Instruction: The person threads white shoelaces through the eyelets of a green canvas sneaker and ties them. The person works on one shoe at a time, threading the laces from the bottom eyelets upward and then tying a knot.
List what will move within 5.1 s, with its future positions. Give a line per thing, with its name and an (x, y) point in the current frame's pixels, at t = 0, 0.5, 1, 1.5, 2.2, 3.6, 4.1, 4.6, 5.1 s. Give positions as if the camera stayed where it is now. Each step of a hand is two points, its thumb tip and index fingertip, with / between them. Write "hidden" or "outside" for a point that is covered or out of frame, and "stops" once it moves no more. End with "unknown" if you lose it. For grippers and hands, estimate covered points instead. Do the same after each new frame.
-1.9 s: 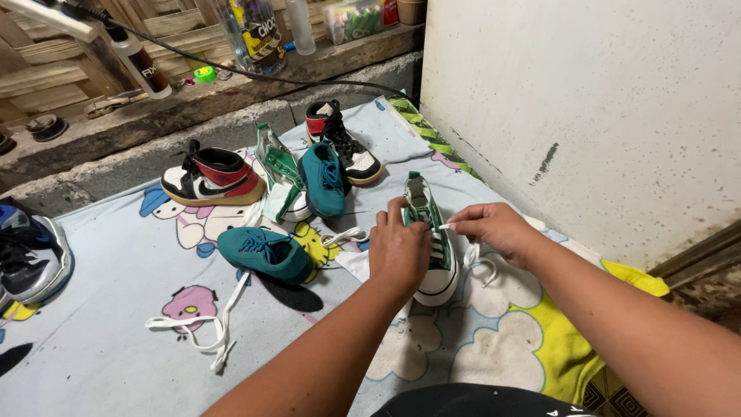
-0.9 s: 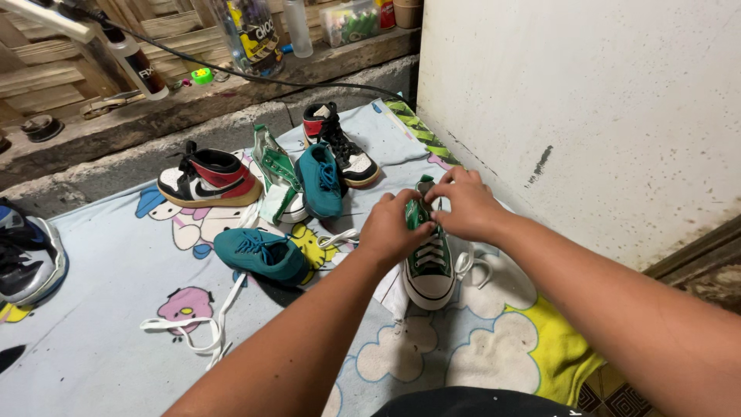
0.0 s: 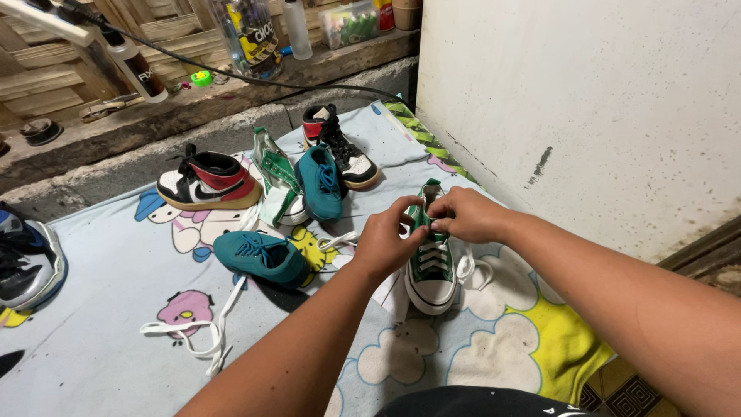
white shoelace: (447, 259) (447, 259) (447, 259) (447, 259) (442, 258) (428, 257) (426, 245) (426, 255) (425, 244)
left hand: (426, 232)/(420, 202) (416, 233)/(417, 204) (417, 241)/(408, 241) (418, 245)/(408, 247) (422, 244)/(415, 242) (409, 238)/(415, 252) (353, 240)/(353, 256) (437, 230)/(435, 218) (364, 251)/(363, 259)
right hand: (435, 231)/(429, 221) (431, 225)/(424, 222) (425, 231)/(423, 223) (427, 231)/(425, 219) (453, 246)/(455, 253) (448, 251)/(449, 249) (467, 241)/(468, 240) (442, 241)/(437, 243) (468, 230)/(462, 232)

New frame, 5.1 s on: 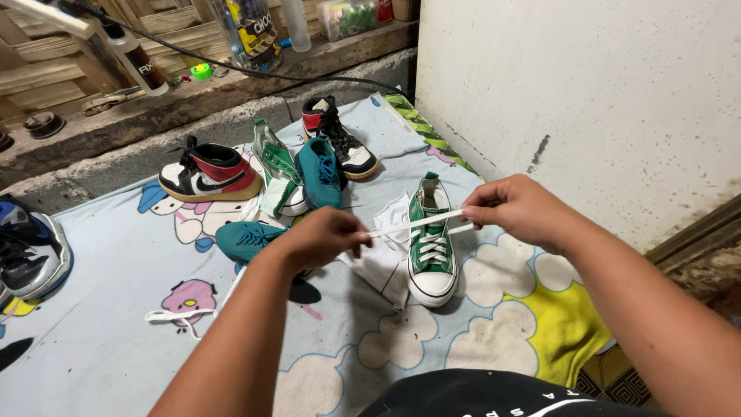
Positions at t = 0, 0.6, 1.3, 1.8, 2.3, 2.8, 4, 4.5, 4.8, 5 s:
white shoelace: (426, 228) (428, 245) (440, 240) (433, 239) (430, 241) (430, 247) (437, 237) (424, 227) (417, 227) (424, 234)
left hand: (366, 237)/(365, 245) (421, 234)/(407, 233) (434, 222)/(419, 217) (418, 223)/(416, 229) (417, 224)/(416, 228) (415, 219)/(417, 225) (420, 220)/(417, 213) (357, 198)/(357, 201) (339, 198)/(335, 194) (392, 211)/(387, 205)
right hand: (468, 216)/(463, 218) (438, 238)/(426, 230) (454, 230)/(455, 233) (430, 221)/(434, 214) (431, 221)/(433, 218) (426, 222)/(424, 215) (468, 211)/(441, 198) (462, 216)/(442, 203) (470, 216)/(441, 205) (468, 214)/(440, 203)

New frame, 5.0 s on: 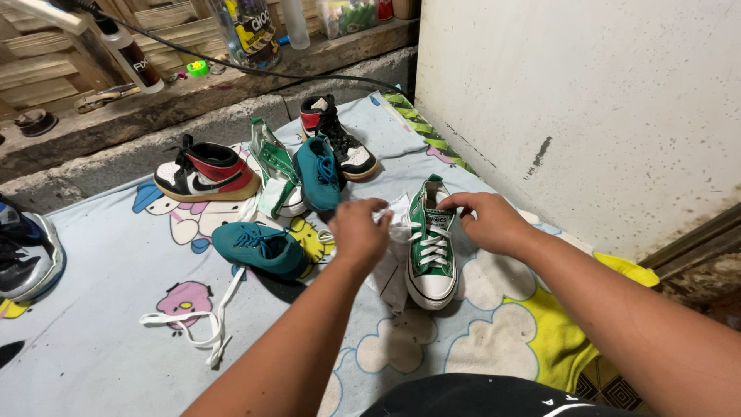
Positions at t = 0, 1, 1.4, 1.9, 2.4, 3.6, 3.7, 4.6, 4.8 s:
white shoelace: (424, 239) (428, 246) (429, 246) (429, 241) (445, 212) (458, 239) (455, 236) (440, 236) (441, 248)
left hand: (391, 215)/(386, 209) (417, 243)/(410, 226) (417, 245)/(407, 256) (422, 191)/(412, 218) (422, 224)/(408, 208) (451, 255)/(446, 241) (448, 252)/(442, 241) (440, 225)/(440, 222) (442, 225)/(442, 221)
right hand: (469, 219)/(440, 208) (452, 210)/(436, 196) (451, 220)/(439, 211) (430, 219)/(426, 225) (493, 149)/(478, 176) (461, 207)/(432, 241) (455, 204)/(432, 240) (453, 225)/(450, 232) (457, 226)/(451, 233)

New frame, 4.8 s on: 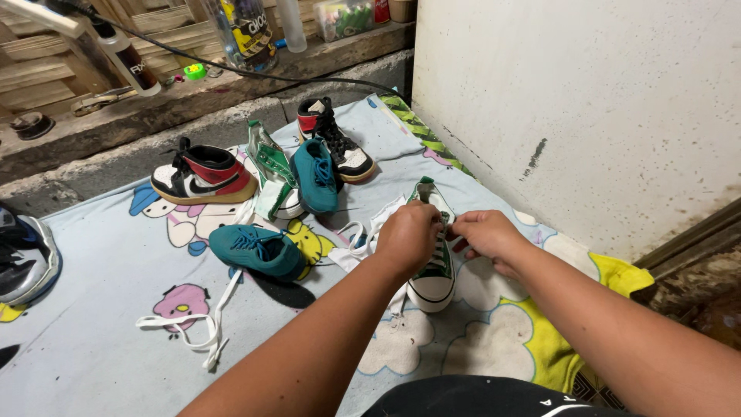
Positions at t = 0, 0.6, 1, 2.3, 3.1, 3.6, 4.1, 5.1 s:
white shoelace: (438, 249) (437, 253) (438, 253) (439, 250) (438, 251) (441, 251) (371, 238) (425, 242)
left hand: (439, 226)/(438, 222) (440, 221)/(444, 220) (427, 231)/(436, 229) (422, 236)/(425, 225) (422, 235)/(427, 226) (429, 233)/(427, 222) (434, 236)/(431, 222) (395, 237)/(392, 234)
right hand: (454, 227)/(447, 233) (458, 225)/(448, 232) (453, 225)/(448, 232) (450, 223)/(445, 232) (451, 224)/(444, 231) (451, 223)/(446, 233) (453, 228)/(444, 226) (509, 244)/(509, 251)

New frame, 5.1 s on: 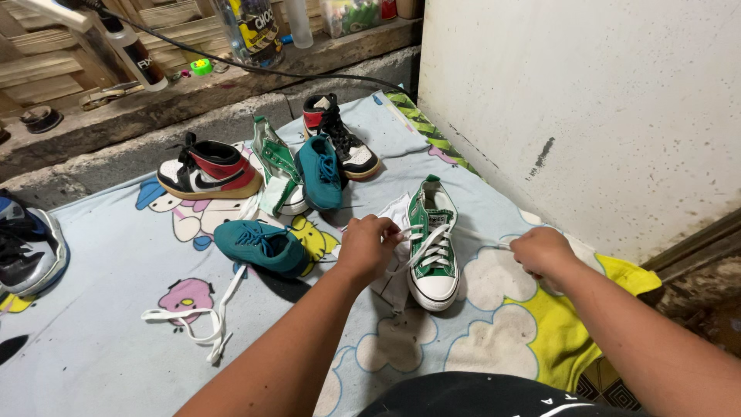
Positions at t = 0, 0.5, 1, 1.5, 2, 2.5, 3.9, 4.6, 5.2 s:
white shoelace: (430, 243) (432, 245) (430, 242) (433, 241) (433, 242) (434, 244) (462, 259) (444, 241) (446, 256)
left hand: (400, 237)/(396, 235) (395, 235)/(393, 234) (393, 235)/(390, 236) (393, 231)/(390, 231) (407, 232)/(399, 226) (408, 230)/(405, 230) (443, 232)/(443, 251) (413, 256)/(412, 267) (434, 226)/(414, 223)
right hand: (514, 247)/(514, 254) (464, 232)/(467, 229) (489, 238)/(496, 226) (471, 227)/(474, 225) (480, 231)/(482, 216) (461, 232)/(466, 227) (479, 273)/(500, 294) (522, 174)/(503, 179) (453, 219)/(442, 218)

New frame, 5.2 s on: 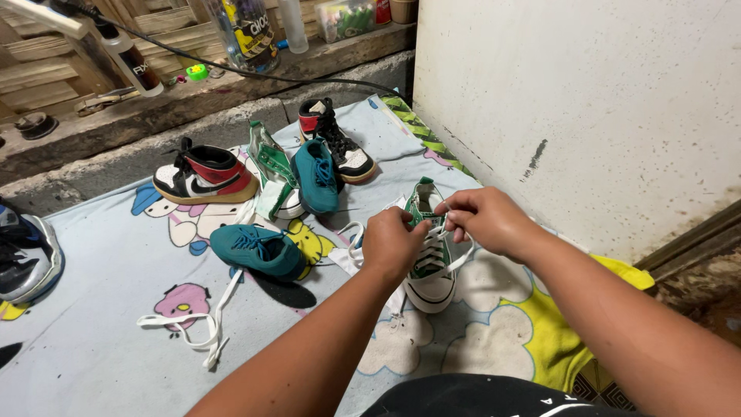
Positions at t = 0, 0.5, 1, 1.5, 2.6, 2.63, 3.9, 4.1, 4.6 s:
white shoelace: (441, 253) (433, 251) (432, 253) (429, 246) (426, 238) stops
left hand: (429, 223)/(410, 222) (415, 223)/(411, 226) (416, 223)/(412, 226) (401, 221)/(401, 227) (397, 215)/(394, 207) (401, 217)/(398, 209) (410, 214)/(407, 216) (412, 215)/(406, 223) (399, 214)/(394, 216)
right hand: (448, 216)/(437, 215) (432, 225)/(433, 220) (426, 223)/(429, 219) (455, 211)/(434, 201) (449, 214)/(445, 206) (449, 215)/(445, 207) (461, 215)/(444, 207) (459, 216)/(444, 208) (454, 215)/(443, 208)

